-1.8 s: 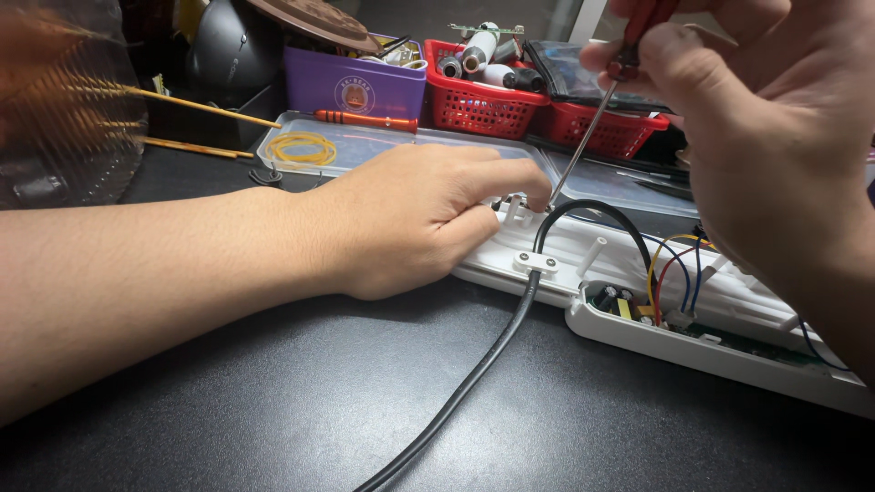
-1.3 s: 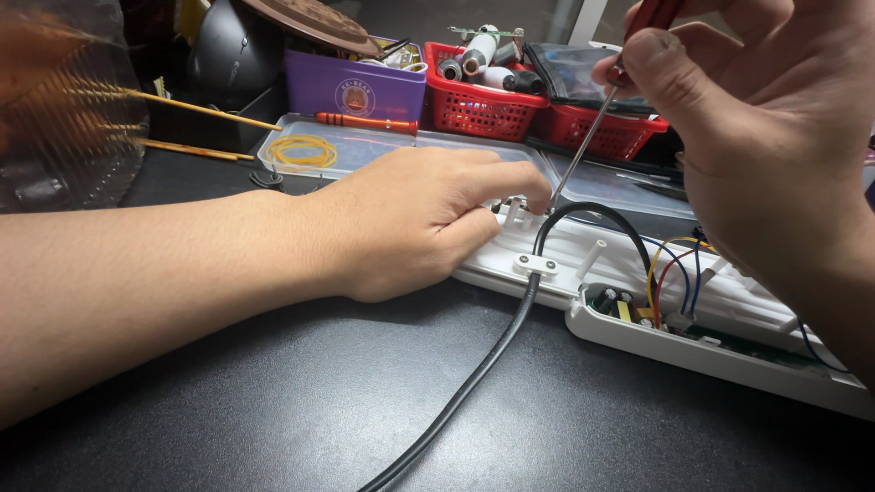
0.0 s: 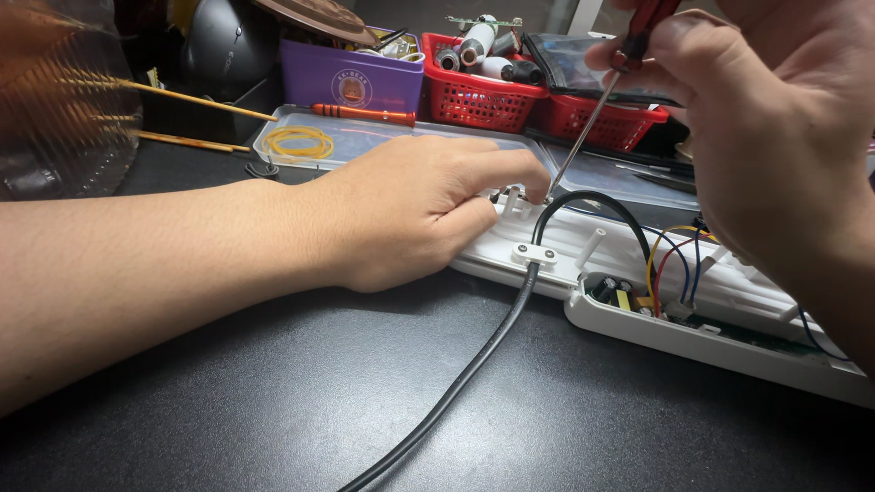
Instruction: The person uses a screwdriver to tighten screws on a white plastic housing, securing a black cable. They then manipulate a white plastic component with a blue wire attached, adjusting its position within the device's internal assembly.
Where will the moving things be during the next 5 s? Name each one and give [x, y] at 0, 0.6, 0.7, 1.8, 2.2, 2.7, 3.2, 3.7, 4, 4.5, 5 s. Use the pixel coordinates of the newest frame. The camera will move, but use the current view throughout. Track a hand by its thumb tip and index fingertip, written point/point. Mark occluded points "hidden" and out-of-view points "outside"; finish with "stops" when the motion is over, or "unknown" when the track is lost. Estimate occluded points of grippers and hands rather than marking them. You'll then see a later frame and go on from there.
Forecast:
right hand: [661, 26]/[639, 14] [636, 16]/[648, 20] [633, 13]/[656, 13] [664, 24]/[640, 17] [647, 16]/[653, 13] [635, 21]/[643, 24] [625, 16]/[646, 27] [660, 8]/outside outside/[629, 12] outside/[628, 9] [636, 2]/[633, 8]

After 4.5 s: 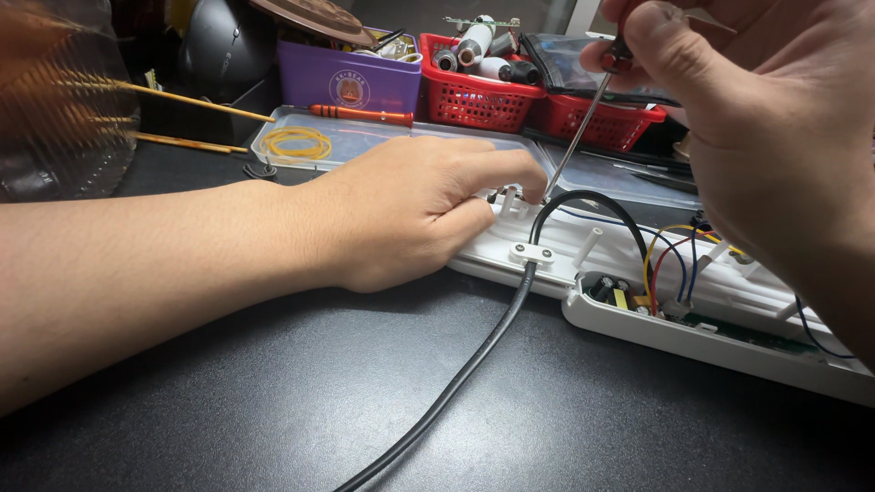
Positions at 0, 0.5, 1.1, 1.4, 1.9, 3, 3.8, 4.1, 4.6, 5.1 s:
right hand: outside/[625, 8] [632, 2]/[630, 7] outside/[643, 13] outside/[640, 15] outside/[628, 9] outside/[626, 6] [630, 1]/[638, 14] outside/[626, 14] stops

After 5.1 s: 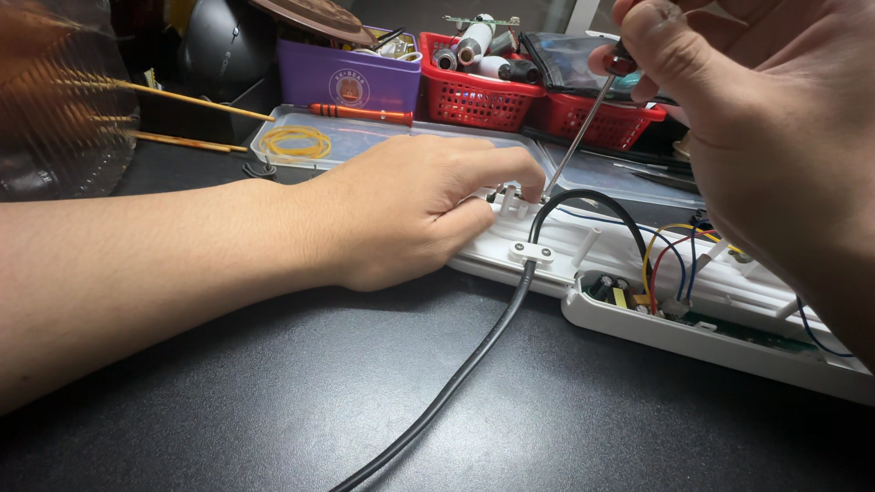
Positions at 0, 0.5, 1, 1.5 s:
right hand: outside/[627, 12] outside/[629, 13] [635, 0]/[647, 15] outside/[630, 11]

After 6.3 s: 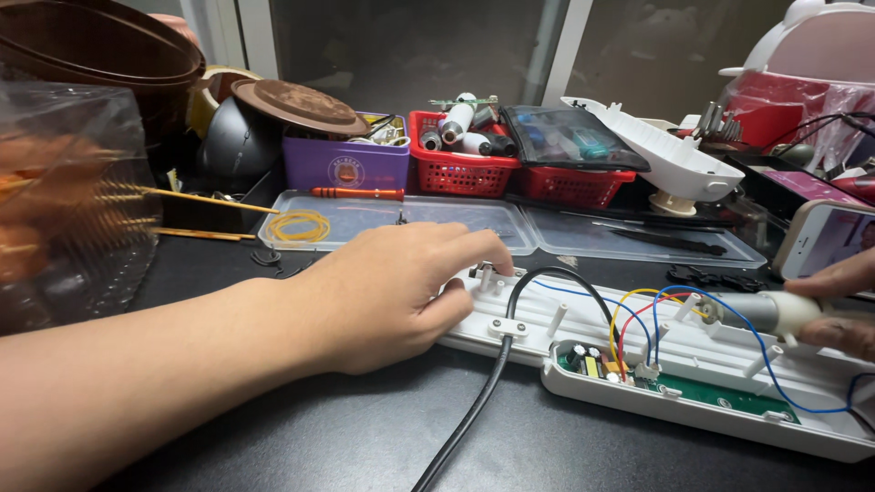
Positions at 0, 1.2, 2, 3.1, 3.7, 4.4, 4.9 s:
red-handled screwdriver: hidden [786, 322] [625, 185] hidden hidden hidden hidden
gray and white pump motor with tube: hidden [674, 300] [745, 314] [731, 300] [729, 302] [728, 298] [726, 294]
left hand: [461, 292]/[497, 279] [340, 239]/[390, 278] [714, 374]/[662, 339] [718, 361]/[636, 338] [719, 364]/[633, 344] [722, 362]/[663, 326] [716, 364]/[645, 334]

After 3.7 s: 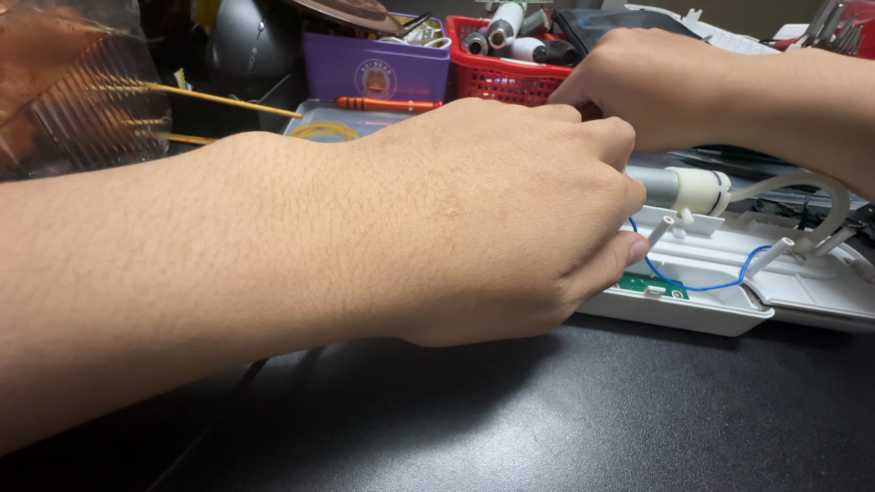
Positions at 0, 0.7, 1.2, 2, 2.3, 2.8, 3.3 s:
left hand: [643, 251]/[577, 237] [646, 248]/[613, 221] [642, 252]/[591, 227] [643, 254]/[588, 230] stops
right hand: [597, 137]/[575, 145] [597, 129]/[563, 147] [580, 136]/[562, 152] [580, 124]/[587, 137] [577, 126]/[585, 139] [583, 127]/[589, 133] [582, 126]/[566, 143]

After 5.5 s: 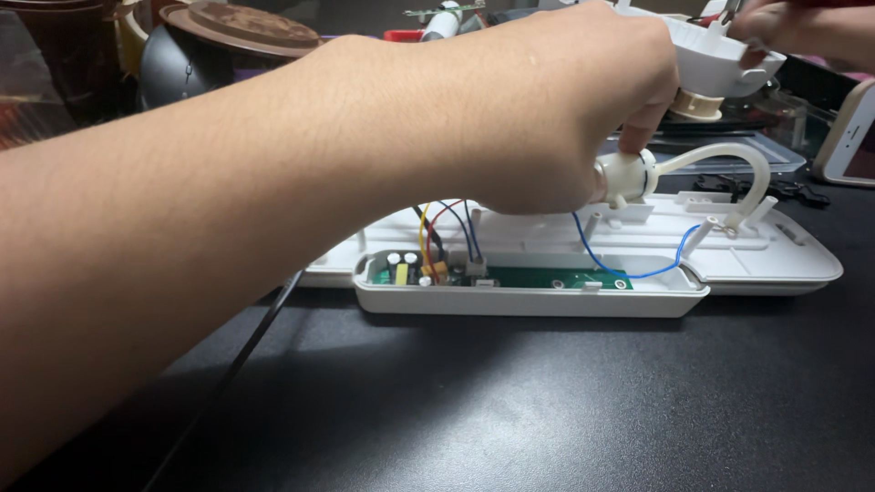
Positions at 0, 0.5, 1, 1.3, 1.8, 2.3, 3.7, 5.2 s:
red-handled screwdriver: hidden [811, 70] [787, 113] [792, 114] [803, 111] [835, 137] [807, 162] [795, 168]
gray and white pump motor with tube: [608, 178] [618, 182] [607, 193] [607, 196] [607, 196] [607, 196] [607, 196] [599, 188]
left hand: [573, 174]/[611, 162] [595, 191]/[630, 173] [681, 183]/[610, 174] [684, 158]/[676, 145] [739, 137]/[726, 117] [712, 120]/[714, 126] [741, 196]/[712, 190] [731, 154]/[690, 196]

